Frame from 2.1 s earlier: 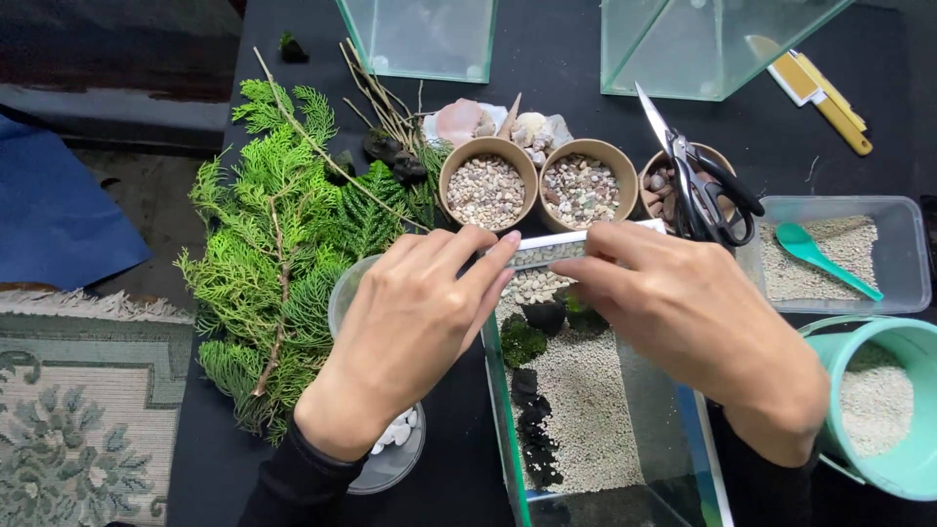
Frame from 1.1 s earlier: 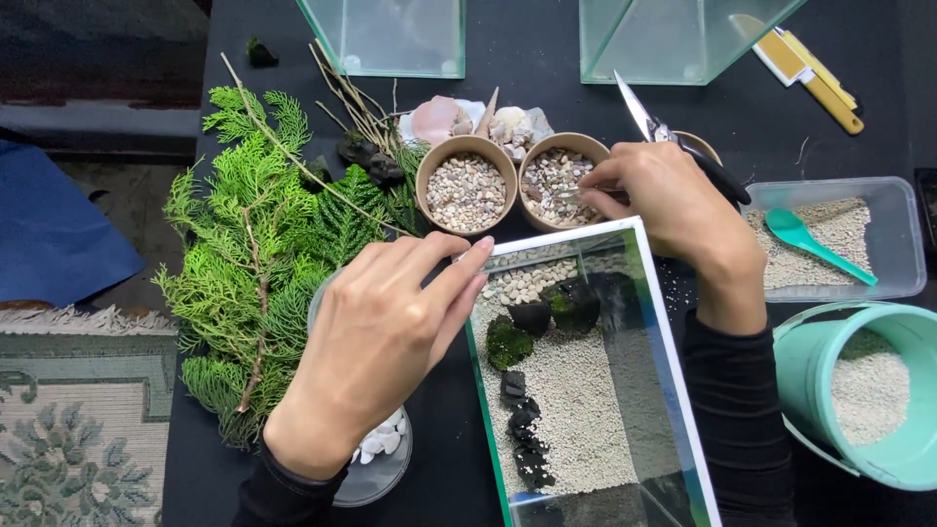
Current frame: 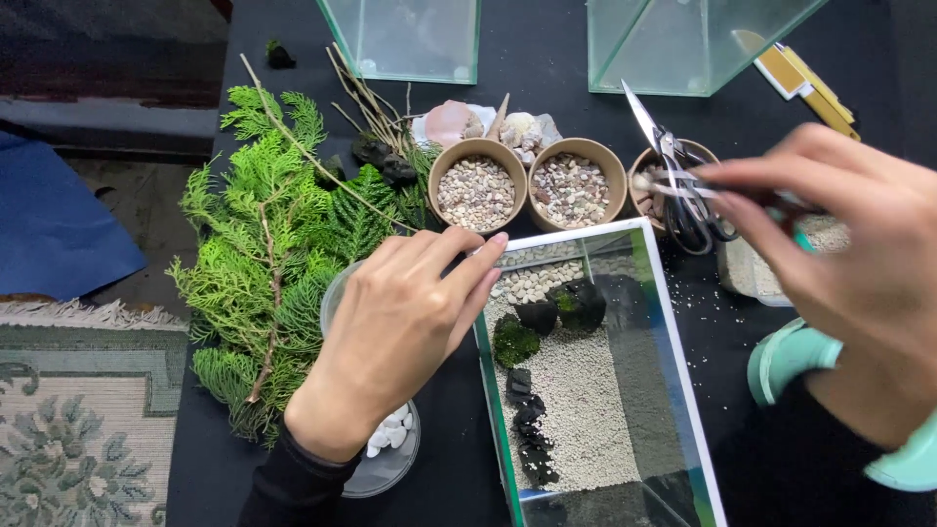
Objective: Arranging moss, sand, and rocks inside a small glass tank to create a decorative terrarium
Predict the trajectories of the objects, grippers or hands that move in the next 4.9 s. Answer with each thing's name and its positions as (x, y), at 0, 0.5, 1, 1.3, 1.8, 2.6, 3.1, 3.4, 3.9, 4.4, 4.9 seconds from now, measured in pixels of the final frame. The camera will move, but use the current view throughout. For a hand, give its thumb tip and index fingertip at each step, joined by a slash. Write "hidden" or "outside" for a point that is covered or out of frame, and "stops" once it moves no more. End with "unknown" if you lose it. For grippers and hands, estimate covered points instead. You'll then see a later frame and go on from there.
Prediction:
right hand: (709, 197)/(697, 167) (582, 286)/(566, 293) (544, 301)/(538, 294) (540, 303)/(509, 281) (543, 305)/(508, 298) (558, 300)/(534, 274) (548, 303)/(532, 284) (541, 310)/(540, 297) (537, 313)/(531, 294) (540, 305)/(534, 294) (536, 302)/(534, 287)

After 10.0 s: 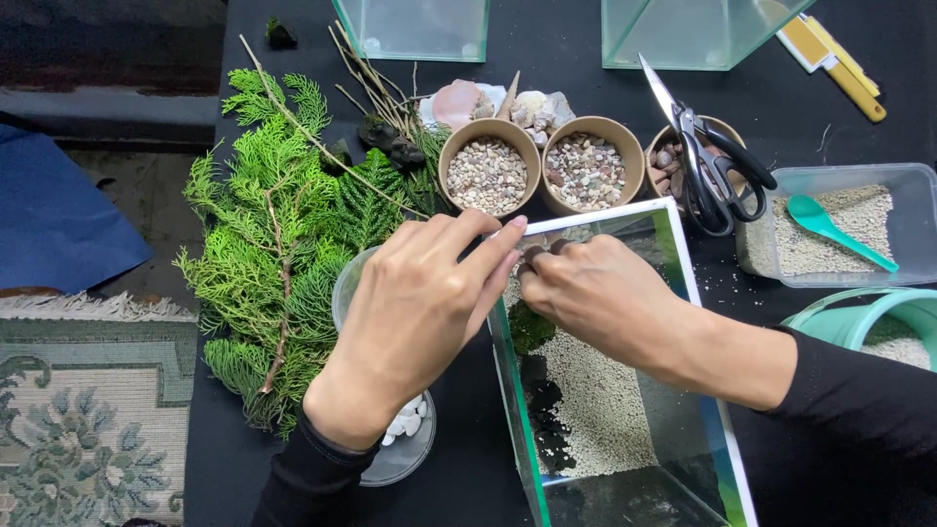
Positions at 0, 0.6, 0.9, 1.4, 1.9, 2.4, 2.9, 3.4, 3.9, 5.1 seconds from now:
right hand: (555, 290)/(546, 270) (558, 285)/(557, 270) (563, 287)/(557, 272) (549, 288)/(537, 267) (540, 288)/(530, 271) (541, 290)/(531, 271) (542, 281)/(547, 273) (535, 284)/(550, 286) (541, 284)/(546, 281) (535, 290)/(542, 282)

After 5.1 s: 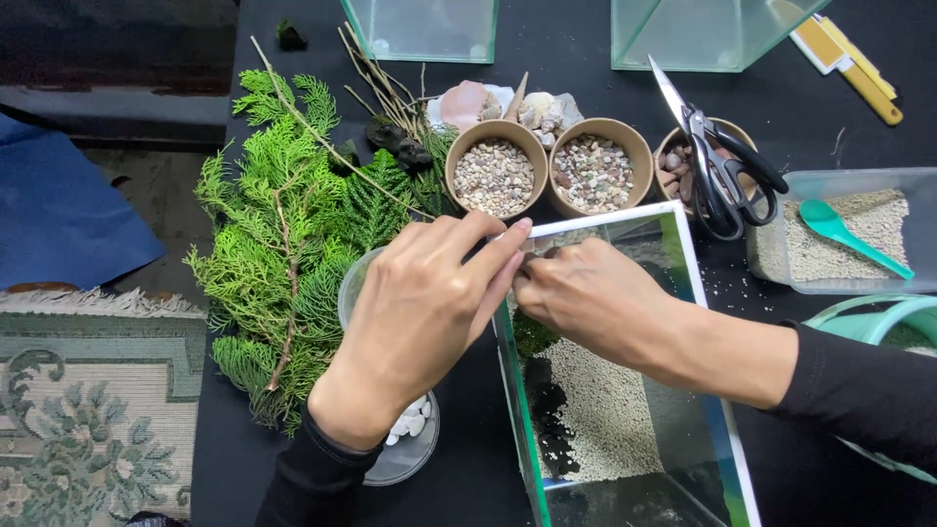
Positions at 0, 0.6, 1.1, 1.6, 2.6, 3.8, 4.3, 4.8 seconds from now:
right hand: (539, 292)/(546, 284) (571, 298)/(527, 270) (558, 286)/(545, 272) (556, 284)/(559, 288) (560, 284)/(563, 288) (556, 288)/(553, 289) (569, 290)/(571, 294) (556, 280)/(551, 280)

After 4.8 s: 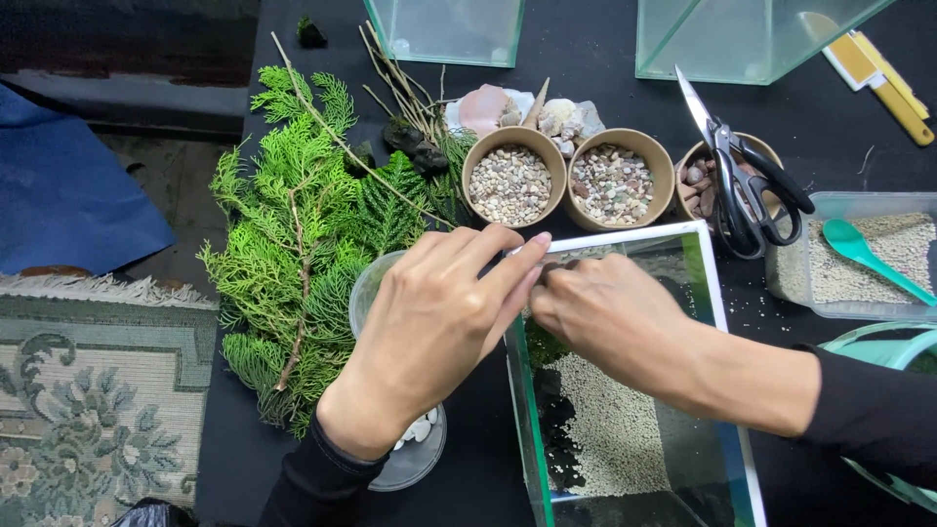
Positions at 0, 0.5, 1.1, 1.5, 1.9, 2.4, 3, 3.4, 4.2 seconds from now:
metal tweezers: hidden hidden hidden (615, 256) (693, 159) (672, 184) (664, 186) (674, 178) hidden
right hand: (570, 292)/(564, 292) (561, 288)/(541, 288) (568, 293)/(567, 297) (718, 273)/(645, 269) (686, 173)/(680, 148) (680, 194)/(673, 175) (673, 195)/(657, 177) (686, 188)/(678, 166) (605, 314)/(582, 297)

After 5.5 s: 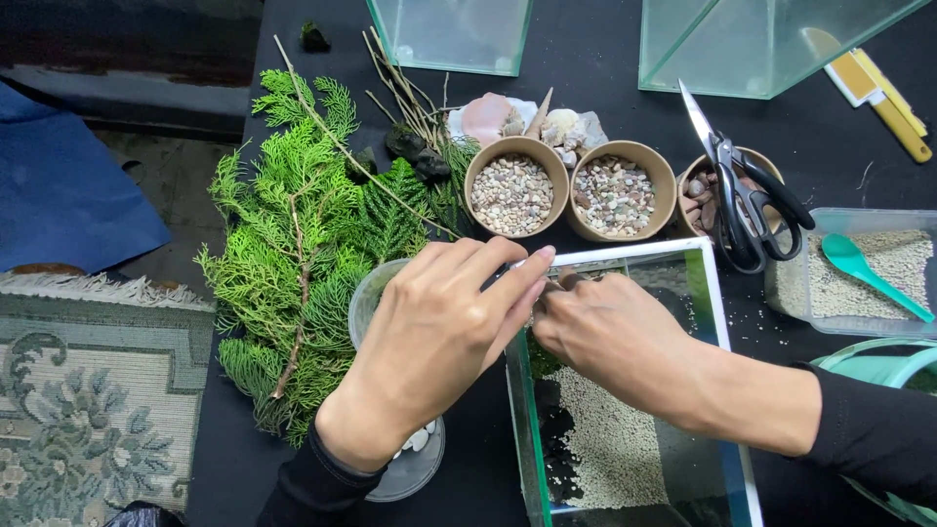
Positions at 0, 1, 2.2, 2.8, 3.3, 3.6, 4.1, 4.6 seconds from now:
metal tweezers: hidden hidden hidden hidden hidden hidden (784, 157) (663, 191)
right hand: (571, 326)/(568, 323) (567, 323)/(573, 327) (564, 318)/(571, 328) (569, 326)/(575, 328) (572, 310)/(581, 329) (595, 327)/(575, 309) (781, 169)/(765, 127) (658, 202)/(660, 181)

